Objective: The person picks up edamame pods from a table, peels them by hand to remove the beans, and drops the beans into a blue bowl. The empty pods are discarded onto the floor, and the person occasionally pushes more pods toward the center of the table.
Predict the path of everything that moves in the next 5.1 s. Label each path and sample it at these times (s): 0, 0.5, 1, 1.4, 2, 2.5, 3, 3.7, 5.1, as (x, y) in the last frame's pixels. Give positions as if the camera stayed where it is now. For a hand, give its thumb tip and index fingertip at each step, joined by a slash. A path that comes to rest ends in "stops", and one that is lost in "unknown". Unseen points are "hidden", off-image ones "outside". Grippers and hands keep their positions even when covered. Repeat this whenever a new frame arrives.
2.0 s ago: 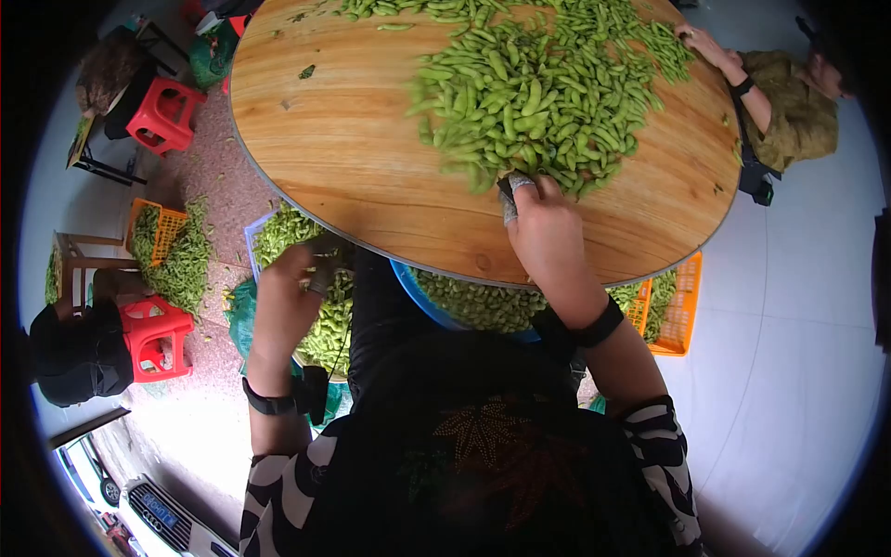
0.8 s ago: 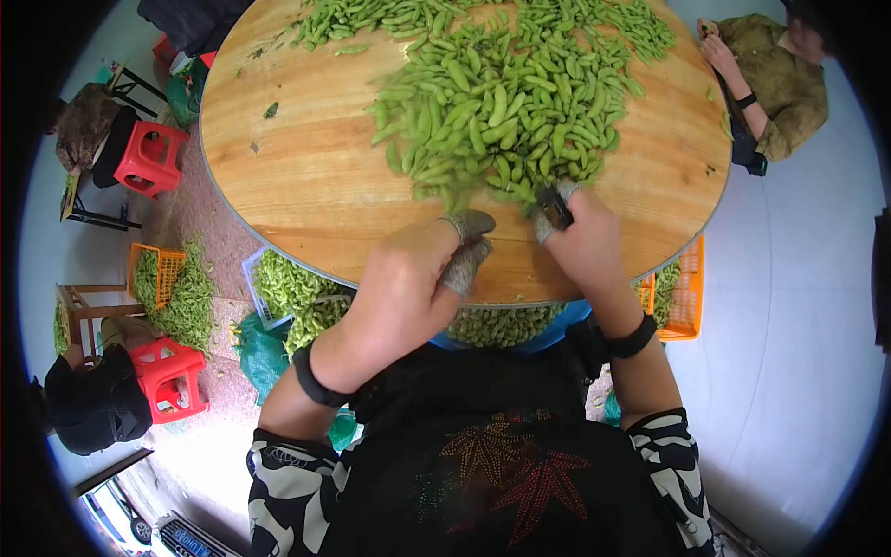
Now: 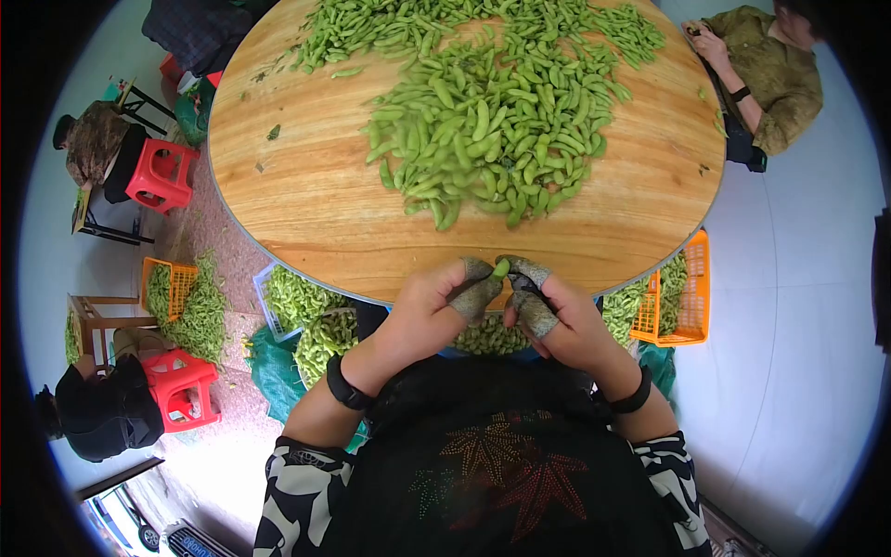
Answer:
green edamame pod: (500, 270) (491, 285) (488, 286) (494, 287) (494, 294) (466, 290) (491, 316) (398, 330) hidden
left hand: (490, 293)/(498, 282) (475, 306)/(475, 291) (467, 306)/(463, 301) (484, 304)/(485, 301) (491, 305)/(484, 307) (449, 309)/(457, 300) (485, 344)/(485, 344) (393, 342)/(386, 338) (470, 291)/(476, 279)
right hand: (525, 310)/(505, 269) (508, 294)/(484, 272) (507, 310)/(487, 283) (515, 307)/(494, 287) (510, 310)/(491, 292) (502, 321)/(514, 307) (501, 319)/(497, 319) (457, 191)/(457, 165) (505, 304)/(488, 264)

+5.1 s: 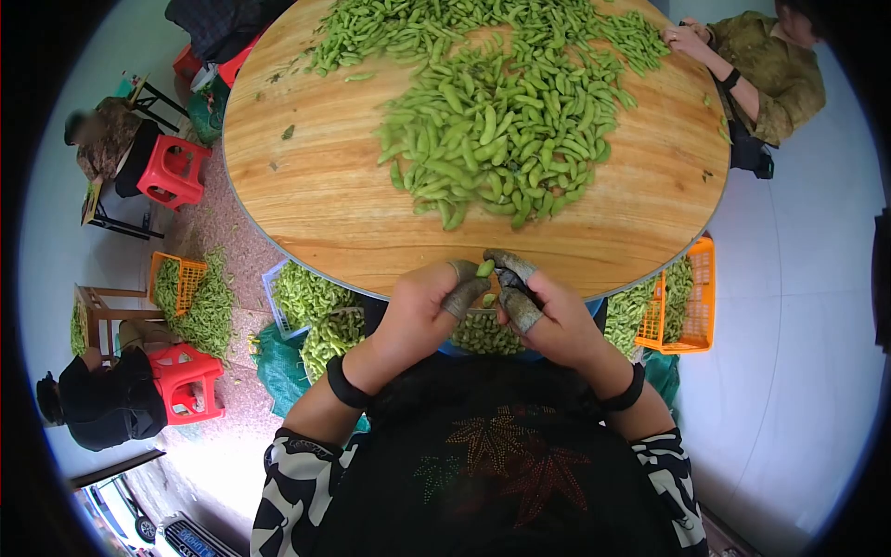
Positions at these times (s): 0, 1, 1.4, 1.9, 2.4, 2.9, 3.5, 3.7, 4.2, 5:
green edamame pod: (484, 269) (486, 281) (483, 288) (464, 272) hidden hidden hidden hidden hidden hidden
green edamame pod: hidden hidden hidden hidden hidden (461, 256) (476, 273) (479, 278) (490, 293) (493, 297)
left hand: (474, 287)/(480, 277) (470, 319)/(477, 306) (464, 318)/(470, 306) (448, 291)/(448, 278) (365, 263)/(353, 235) (445, 266)/(438, 249) (470, 299)/(474, 288) (470, 304)/(474, 292) (480, 330)/(476, 318) (479, 312)/(487, 314)
right hand: (507, 301)/(492, 262) (510, 316)/(502, 276) (500, 305)/(505, 282) (492, 298)/(496, 268) (485, 347)/(481, 329) (483, 307)/(484, 286) (502, 307)/(488, 282) (503, 310)/(487, 286) (513, 307)/(489, 296) (500, 311)/(500, 279)

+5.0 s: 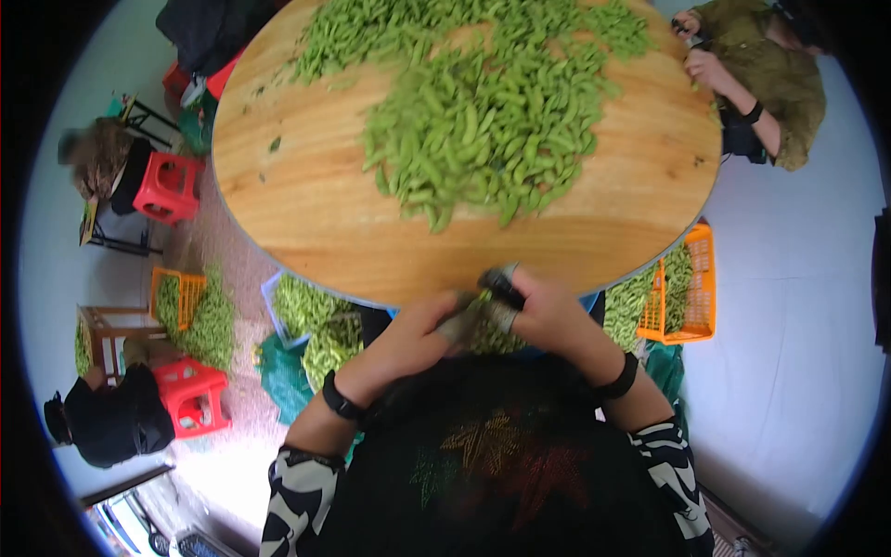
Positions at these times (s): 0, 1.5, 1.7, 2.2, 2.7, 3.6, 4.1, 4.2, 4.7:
green edamame pod: (482, 298) (491, 325) (495, 317) (494, 321) (502, 318) hidden hidden hidden hidden
green edamame pod: hidden hidden hidden hidden hidden (487, 303) (477, 287) stops
left hand: (468, 314)/(476, 316) (491, 341)/(491, 350) (494, 325)/(493, 343) (485, 315)/(493, 325) (488, 335)/(499, 311) (473, 316)/(486, 303) (466, 308)/(470, 300) (466, 306)/(462, 298) (450, 306)/(452, 302)
right hand: (490, 311)/(488, 279) (495, 337)/(488, 326) (501, 325)/(496, 316) (507, 311)/(506, 300) (521, 316)/(522, 298) (504, 300)/(499, 283) (497, 317)/(480, 291) (494, 314)/(477, 279) (486, 307)/(471, 289)

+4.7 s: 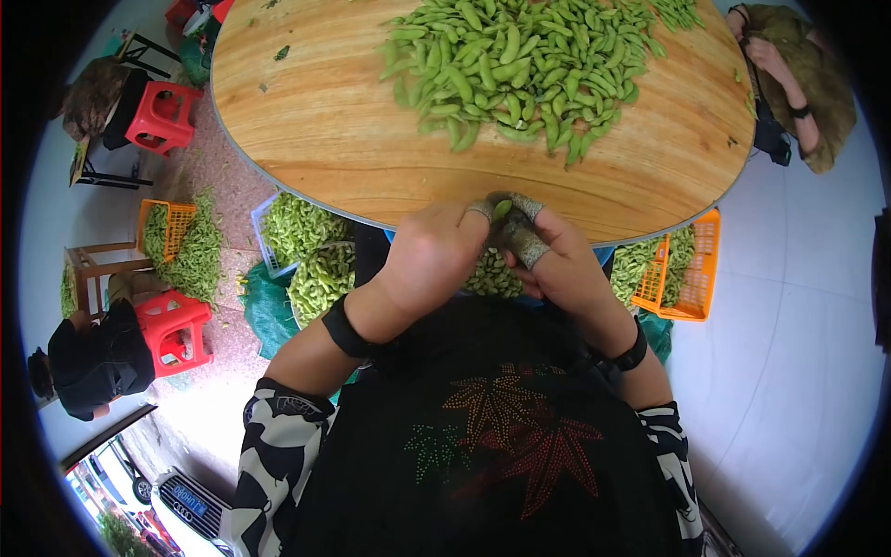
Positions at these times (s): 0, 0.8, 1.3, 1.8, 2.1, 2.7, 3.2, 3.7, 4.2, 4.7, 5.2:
green edamame pod: (501, 210) (505, 244) hidden hidden hidden hidden hidden hidden hidden hidden hidden
green edamame pod: hidden hidden hidden hidden (515, 201) (507, 209) (521, 227) (512, 225) (470, 214) (502, 241) (489, 232)
left hand: (468, 234)/(472, 229) (475, 280)/(485, 271) (281, 224)/(283, 191) (494, 176)/(510, 153) (498, 225)/(504, 221) (494, 228)/(494, 215) (497, 236)/(503, 246) (505, 246)/(503, 242) (456, 235)/(460, 233) (483, 230)/(495, 248) (478, 210)/(485, 235)
right hand: (510, 240)/(494, 218) (513, 266)/(521, 230) (534, 158)/(544, 134) (538, 198)/(551, 172) (532, 201)/(528, 190) (527, 239)/(508, 207) (537, 245)/(508, 221) (520, 214)/(519, 207) (515, 269)/(514, 240) (522, 235)/(512, 239) (509, 245)/(505, 226)

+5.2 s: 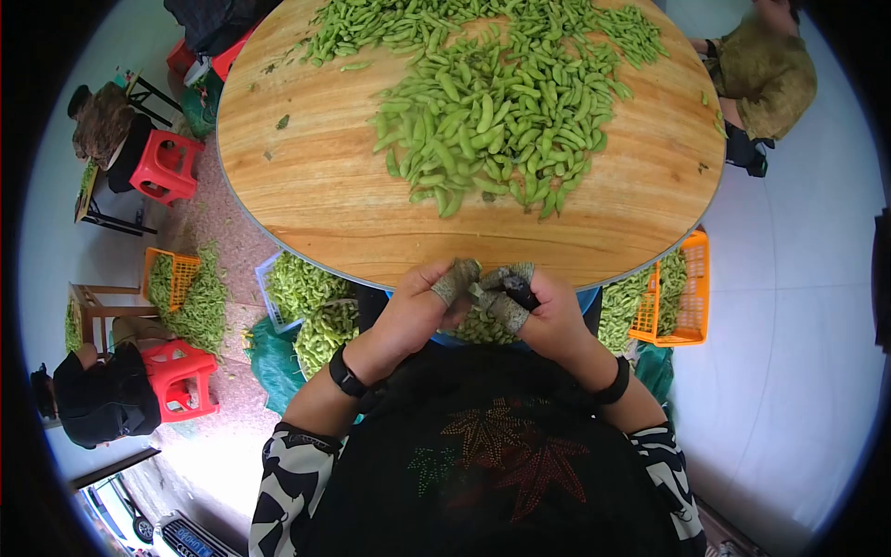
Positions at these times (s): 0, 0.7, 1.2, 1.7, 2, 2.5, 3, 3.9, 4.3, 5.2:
green edamame pod: (475, 288) (462, 338) (376, 305) hidden hidden hidden hidden hidden hidden hidden
green edamame pod: hidden hidden hidden hidden (468, 265) (465, 260) (460, 278) (482, 295) (473, 302) hidden
left hand: (464, 270)/(472, 291) (476, 301)/(474, 323) (371, 270)/(382, 282) (301, 261)/(291, 253) (451, 281)/(455, 268) (459, 283)/(467, 284) (449, 300)/(454, 305) (463, 328)/(475, 327) (438, 322)/(458, 318) (414, 243)/(417, 229)
right hand: (491, 299)/(488, 283) (481, 312)/(491, 288) (485, 319)/(481, 293) (451, 190)/(467, 174) (479, 271)/(484, 249) (492, 301)/(475, 276) (489, 298)/(463, 275) (495, 310)/(500, 282) (497, 311)/(502, 286) (483, 291)/(476, 264)

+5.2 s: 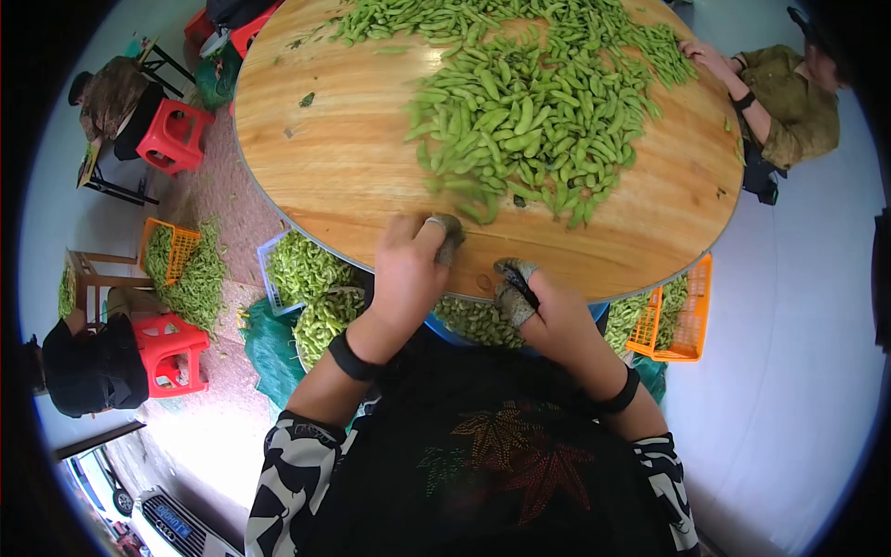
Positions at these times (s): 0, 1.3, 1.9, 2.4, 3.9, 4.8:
green edamame pod: (437, 223) (497, 297) (498, 300) (493, 314) hidden hidden
green edamame pod: (469, 213) (469, 213) (469, 213) (469, 213) (476, 270) (496, 292)
left hand: (444, 241)/(448, 226) (477, 297)/(499, 299) (486, 295)/(490, 307) (488, 318)/(499, 321) (474, 290)/(479, 273) (490, 299)/(493, 302)
right hand: (510, 296)/(506, 268) (516, 302)/(502, 282) (505, 313)/(504, 285) (498, 328)/(507, 310) (500, 310)/(487, 262) (514, 317)/(496, 285)

